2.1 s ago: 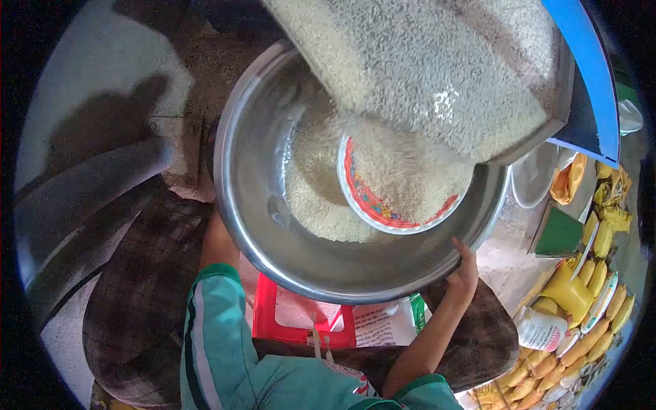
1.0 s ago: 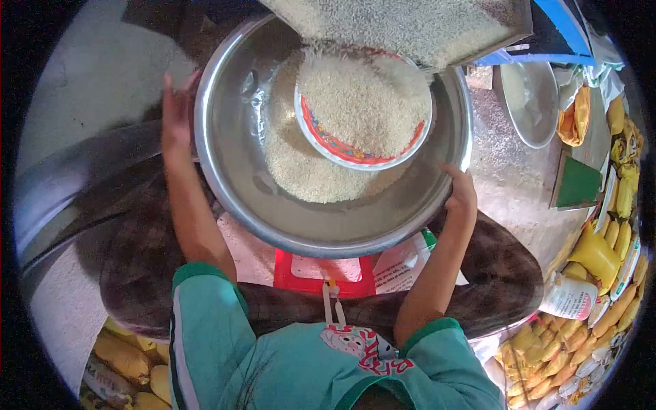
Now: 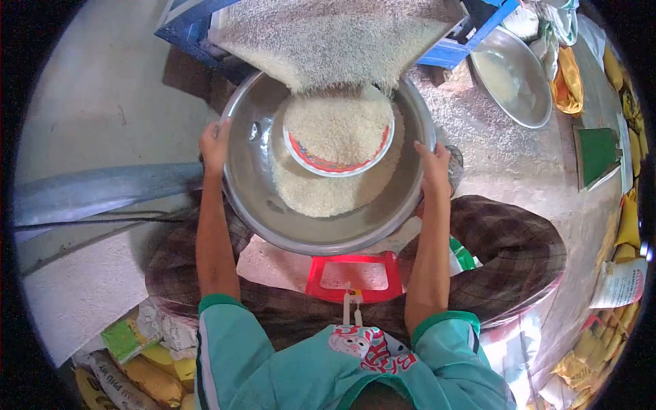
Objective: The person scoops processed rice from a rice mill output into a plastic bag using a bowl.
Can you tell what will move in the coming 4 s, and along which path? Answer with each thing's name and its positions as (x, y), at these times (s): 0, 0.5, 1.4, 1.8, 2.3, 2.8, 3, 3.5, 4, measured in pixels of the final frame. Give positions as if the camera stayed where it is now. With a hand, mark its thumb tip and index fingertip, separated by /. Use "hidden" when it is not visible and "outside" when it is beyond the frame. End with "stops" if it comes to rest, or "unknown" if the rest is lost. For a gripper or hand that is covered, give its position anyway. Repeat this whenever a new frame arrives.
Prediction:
red-rimmed patterned bowl: (338, 128) (338, 128) (336, 129) (342, 121) (335, 124) (314, 130) (305, 132) (309, 132) (296, 164)
left hand: (226, 119)/(220, 122) (235, 122)/(223, 120) (236, 151)/(237, 145) (198, 141)/(195, 142) (282, 124)/(293, 124) (265, 153)/(271, 153) (260, 151)/(263, 156) (262, 104)/(280, 109) (229, 167)/(250, 152)
right hand: (417, 143)/(419, 137) (417, 141)/(428, 139) (367, 157)/(365, 146) (381, 132)/(373, 136) (386, 127)/(381, 121) (400, 133)/(372, 124) (370, 133)/(343, 129) (360, 128)/(351, 130) (364, 135)/(352, 130)

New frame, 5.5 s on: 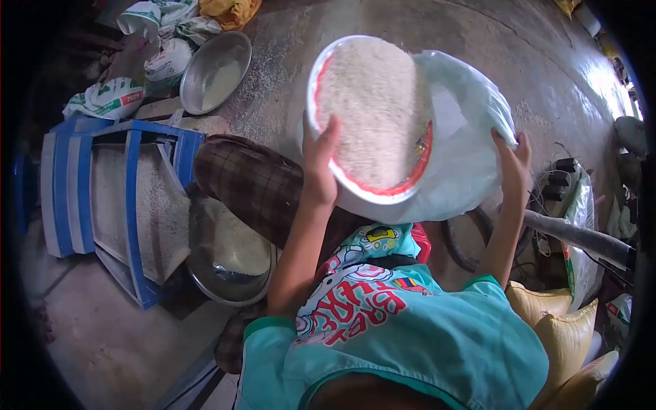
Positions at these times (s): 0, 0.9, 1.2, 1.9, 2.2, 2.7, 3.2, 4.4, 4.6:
red-rimmed patterned bowl: (370, 119) (355, 124) (193, 210) (206, 236) (213, 232) stops
translucent white plastic bag: (451, 138) (456, 144) (399, 138) (286, 162) stops
left hand: (331, 118)/(336, 97) (307, 209)/(268, 187) (175, 269)/(174, 251) (216, 253)/(217, 247) (222, 268)/(224, 262) (230, 253)/(227, 254) (241, 245)/(241, 236) (212, 263)/(207, 261) (216, 258)/(212, 254)
right hand: (496, 131)/(506, 140) (486, 123)/(510, 118) (415, 82)/(438, 66) (211, 249)/(213, 237) (209, 211)/(209, 212) (222, 205)/(222, 201) (238, 218)/(236, 223) (204, 196)/(205, 193) (210, 196)/(215, 195)

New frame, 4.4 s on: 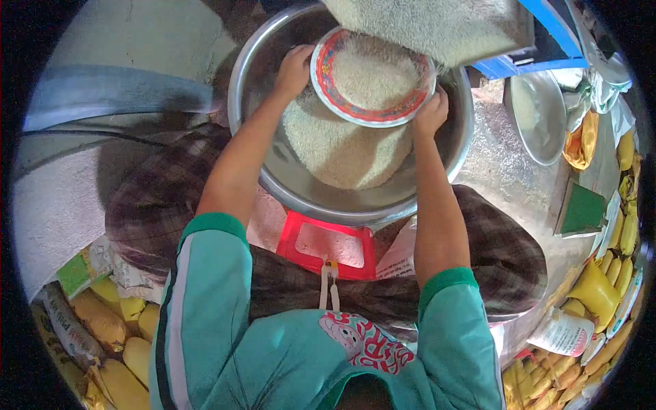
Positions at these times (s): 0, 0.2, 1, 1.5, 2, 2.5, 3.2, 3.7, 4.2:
left hand: (309, 56)/(314, 45) (318, 65)/(323, 56) (345, 112)/(359, 109) (343, 120)/(365, 113) (300, 55)/(303, 48) (319, 61)/(325, 53) (347, 116)/(352, 112) (352, 131)/(370, 127) (366, 62)/(378, 61)
right hand: (443, 91)/(440, 85) (436, 94)/(428, 92) (394, 127)/(380, 114) (408, 142)/(392, 115) (453, 83)/(447, 75) (428, 97)/(421, 94) (395, 129)/(387, 124) (400, 141)/(386, 124) (419, 68)/(403, 59)

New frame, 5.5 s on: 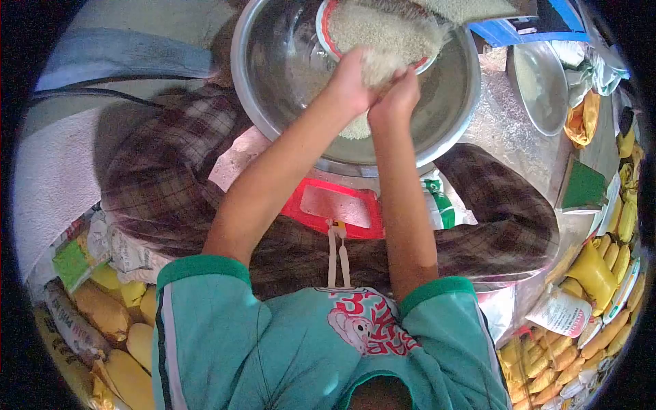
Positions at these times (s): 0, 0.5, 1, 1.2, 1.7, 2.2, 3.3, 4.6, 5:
red-rimmed patterned bowl: (377, 31) (377, 31) (377, 31) (377, 31) (377, 31) (377, 31) (377, 31) (377, 42) (370, 56)
left hand: (370, 46)/(389, 51) (309, 55)/(307, 55) (358, 71)/(357, 70) (354, 69)/(361, 67) (352, 72)/(375, 67) (335, 20)/(338, 17) (369, 83)/(384, 84) (321, 13)/(332, 15) (303, 36)/(321, 30)
right hand: (408, 63)/(394, 55) (434, 83)/(440, 79) (407, 81)/(400, 74) (406, 83)/(395, 69) (419, 91)/(400, 69) (441, 37)/(441, 32) (406, 92)/(392, 79) (433, 56)/(419, 47) (448, 69)/(435, 61)

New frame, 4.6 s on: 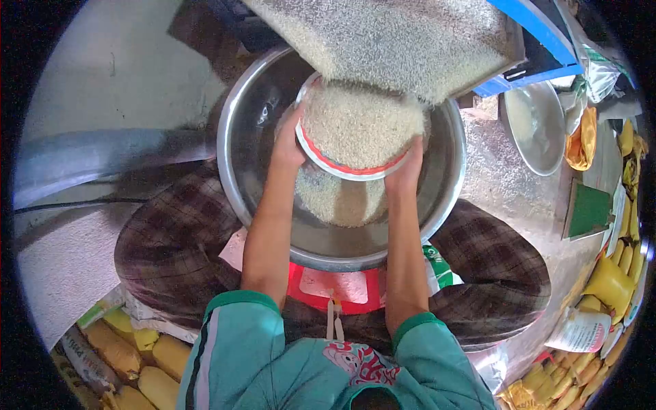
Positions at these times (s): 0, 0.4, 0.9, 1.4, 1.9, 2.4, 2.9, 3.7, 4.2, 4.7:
red-rimmed patterned bowl: (360, 125) (350, 156) (415, 309) (481, 391) (480, 401) outside (492, 351) (373, 119) (367, 119) (367, 119)
translucent white plastic bag: (486, 367) (486, 367) (486, 367) (486, 367) (451, 389) (423, 396) (491, 367) stops
left hand: (300, 104)/(313, 101) (278, 147)/(298, 133) (235, 285)/(281, 216) outside/(492, 379) outside/(503, 392) outside (457, 377)/(483, 338) (317, 109)/(335, 106) (308, 71)/(317, 76) (329, 144)/(328, 139)
right hand: (416, 136)/(402, 125) (426, 162)/(414, 151) (536, 329)/(524, 271) outside outside outside outside/(507, 405) (460, 159)/(450, 148) (410, 133)/(416, 124) (390, 157)/(389, 151)

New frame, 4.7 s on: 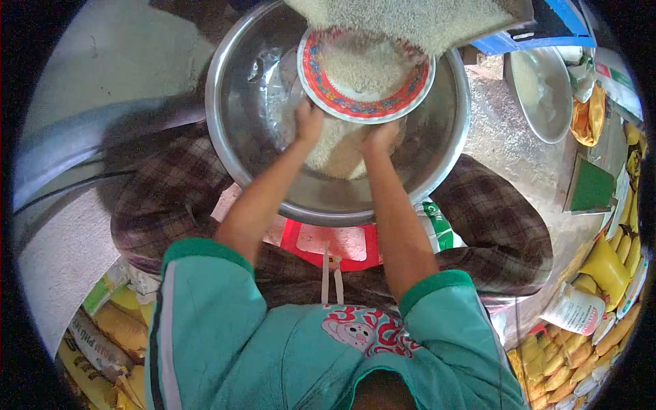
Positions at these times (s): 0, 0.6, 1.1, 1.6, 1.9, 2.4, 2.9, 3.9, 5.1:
left hand: (322, 96)/(321, 91) (317, 132)/(336, 125) (299, 42)/(304, 36) (313, 63)/(317, 47) (312, 91)/(318, 76) (343, 131)/(342, 120) (338, 137)/(358, 132) (316, 134)/(315, 135) (385, 74)/(385, 63)
right hand: (387, 109)/(387, 103) (364, 138)/(347, 120) (440, 72)/(430, 60) (409, 78)/(408, 71) (385, 100)/(394, 91) (379, 130)/(371, 128) (380, 139)/(368, 127) (376, 134)/(383, 142) (407, 114)/(396, 110)

